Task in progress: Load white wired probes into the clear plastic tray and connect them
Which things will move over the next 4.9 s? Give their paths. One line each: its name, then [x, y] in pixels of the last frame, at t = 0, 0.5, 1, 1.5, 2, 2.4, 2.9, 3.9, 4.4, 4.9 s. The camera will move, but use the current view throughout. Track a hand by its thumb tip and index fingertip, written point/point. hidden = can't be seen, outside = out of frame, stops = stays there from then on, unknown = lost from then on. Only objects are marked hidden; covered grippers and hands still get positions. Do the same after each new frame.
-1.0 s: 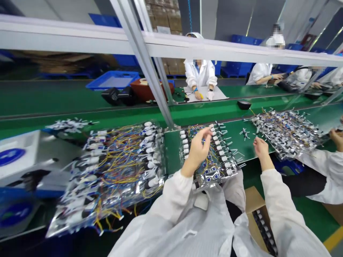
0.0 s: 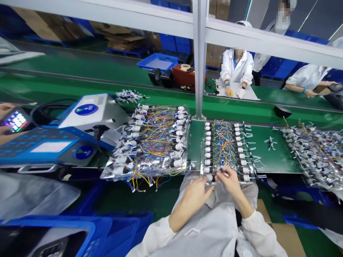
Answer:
black connector with clear tubes: hidden hidden hidden hidden hidden hidden hidden [270, 145] [269, 144] [256, 156]
right hand: [217, 175]/[219, 174] [220, 174]/[221, 174] [216, 176]/[218, 176] [216, 177]/[218, 178] [218, 177]/[218, 178] [219, 176]/[220, 176] [218, 177]/[218, 178] [270, 148]/[272, 152] [269, 140]/[273, 147] [247, 157]/[250, 158]

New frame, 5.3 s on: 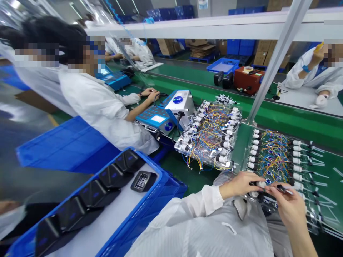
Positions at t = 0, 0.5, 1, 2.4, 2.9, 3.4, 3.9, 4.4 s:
white wired probe: [251, 165] [251, 165] [251, 165] [251, 165] [251, 165] hidden hidden [253, 180]
black connector with clear tubes: [281, 188] [276, 188] [273, 189] [269, 189] [269, 188] hidden hidden hidden
left hand: [264, 192]/[266, 182] [264, 194]/[263, 181] [261, 192]/[262, 182] [262, 190]/[261, 183] [259, 192]/[258, 179] [233, 182]/[241, 186] [253, 176]/[251, 177] [254, 180]/[259, 173]
right hand: [272, 188]/[276, 187] [265, 186]/[269, 186] [264, 185]/[268, 187] [263, 186]/[265, 188] [263, 185]/[263, 184] [245, 183]/[240, 180] [312, 183]/[309, 180] unknown

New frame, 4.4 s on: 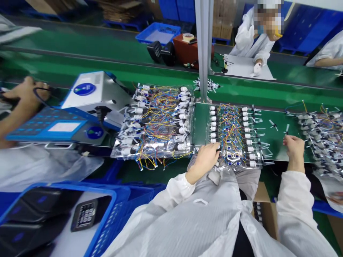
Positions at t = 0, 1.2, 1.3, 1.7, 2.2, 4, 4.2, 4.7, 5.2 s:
white wired probe: [213, 141] [213, 141] [213, 141] [213, 141] [213, 141] [213, 141] [216, 139] [220, 137] [219, 137]
black connector with clear tubes: [273, 125] [273, 125] [273, 125] [273, 125] [273, 125] [274, 126] [277, 117] [231, 137] [231, 138]
left hand: [218, 151]/[221, 144] [225, 150]/[224, 147] [224, 150]/[224, 147] [224, 151]/[224, 146] [225, 150]/[224, 147] [216, 147]/[212, 143] [217, 144]/[216, 140] [223, 142]/[223, 138] [223, 142]/[223, 138]

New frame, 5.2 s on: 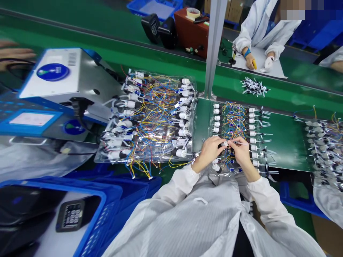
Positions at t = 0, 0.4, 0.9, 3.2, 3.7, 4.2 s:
white wired probe: [224, 143] [224, 143] [224, 143] [226, 136] [226, 139] [227, 140]
black connector with clear tubes: [235, 143] [235, 144] [234, 143] [238, 136] [240, 139] [240, 142]
bunch of black connectors with clear tubes: hidden hidden hidden [289, 80] [300, 68] [301, 108]
right hand: [229, 141]/[232, 142] [228, 142]/[231, 143] [229, 141]/[232, 143] [285, 85]/[289, 82] [292, 76]/[297, 71] [294, 114]/[293, 106]

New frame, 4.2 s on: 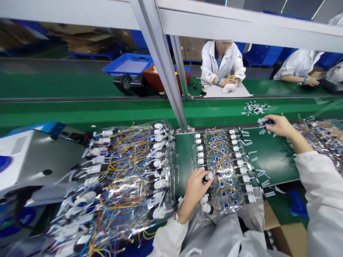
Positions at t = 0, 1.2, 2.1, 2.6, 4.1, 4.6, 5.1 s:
white wired probe: [199, 167] [199, 167] [202, 170] [203, 171] [208, 169] stops
bunch of black connectors with clear tubes: [266, 125] [267, 155] stops
black connector with clear tubes: hidden [290, 165] [222, 167] [226, 160] [216, 165] stops
left hand: [211, 178]/[211, 174] [200, 191]/[203, 180] [207, 178]/[202, 170] [209, 174]/[210, 167] [213, 169]/[212, 165] stops
right hand: [266, 126]/[263, 119] [298, 168]/[296, 167] [222, 167]/[226, 165] [224, 168]/[227, 159] [210, 165]/[216, 164] [210, 167]/[212, 165] [213, 167]/[211, 168]

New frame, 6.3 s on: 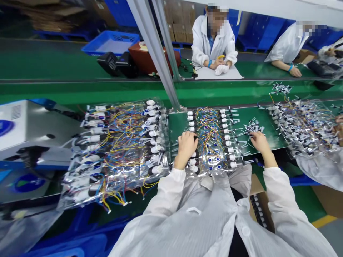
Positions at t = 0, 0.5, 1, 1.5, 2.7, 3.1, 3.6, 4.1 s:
black connector with clear tubes: [250, 134] [271, 131] [219, 121] [201, 123] [204, 130] [204, 128] [205, 129] [201, 131]
left hand: [198, 140]/[197, 137] [200, 140]/[192, 134] [195, 134]/[196, 127] [199, 133]/[198, 127] [201, 134]/[202, 130] [202, 133]/[201, 131] [201, 134]/[201, 131] [196, 134]/[194, 124]
right hand: [252, 139]/[250, 134] [272, 128]/[275, 129] [216, 123]/[219, 121] [196, 127]/[201, 126] [198, 130]/[202, 130] [200, 130]/[200, 129] [201, 132]/[201, 132] [199, 131]/[196, 131]

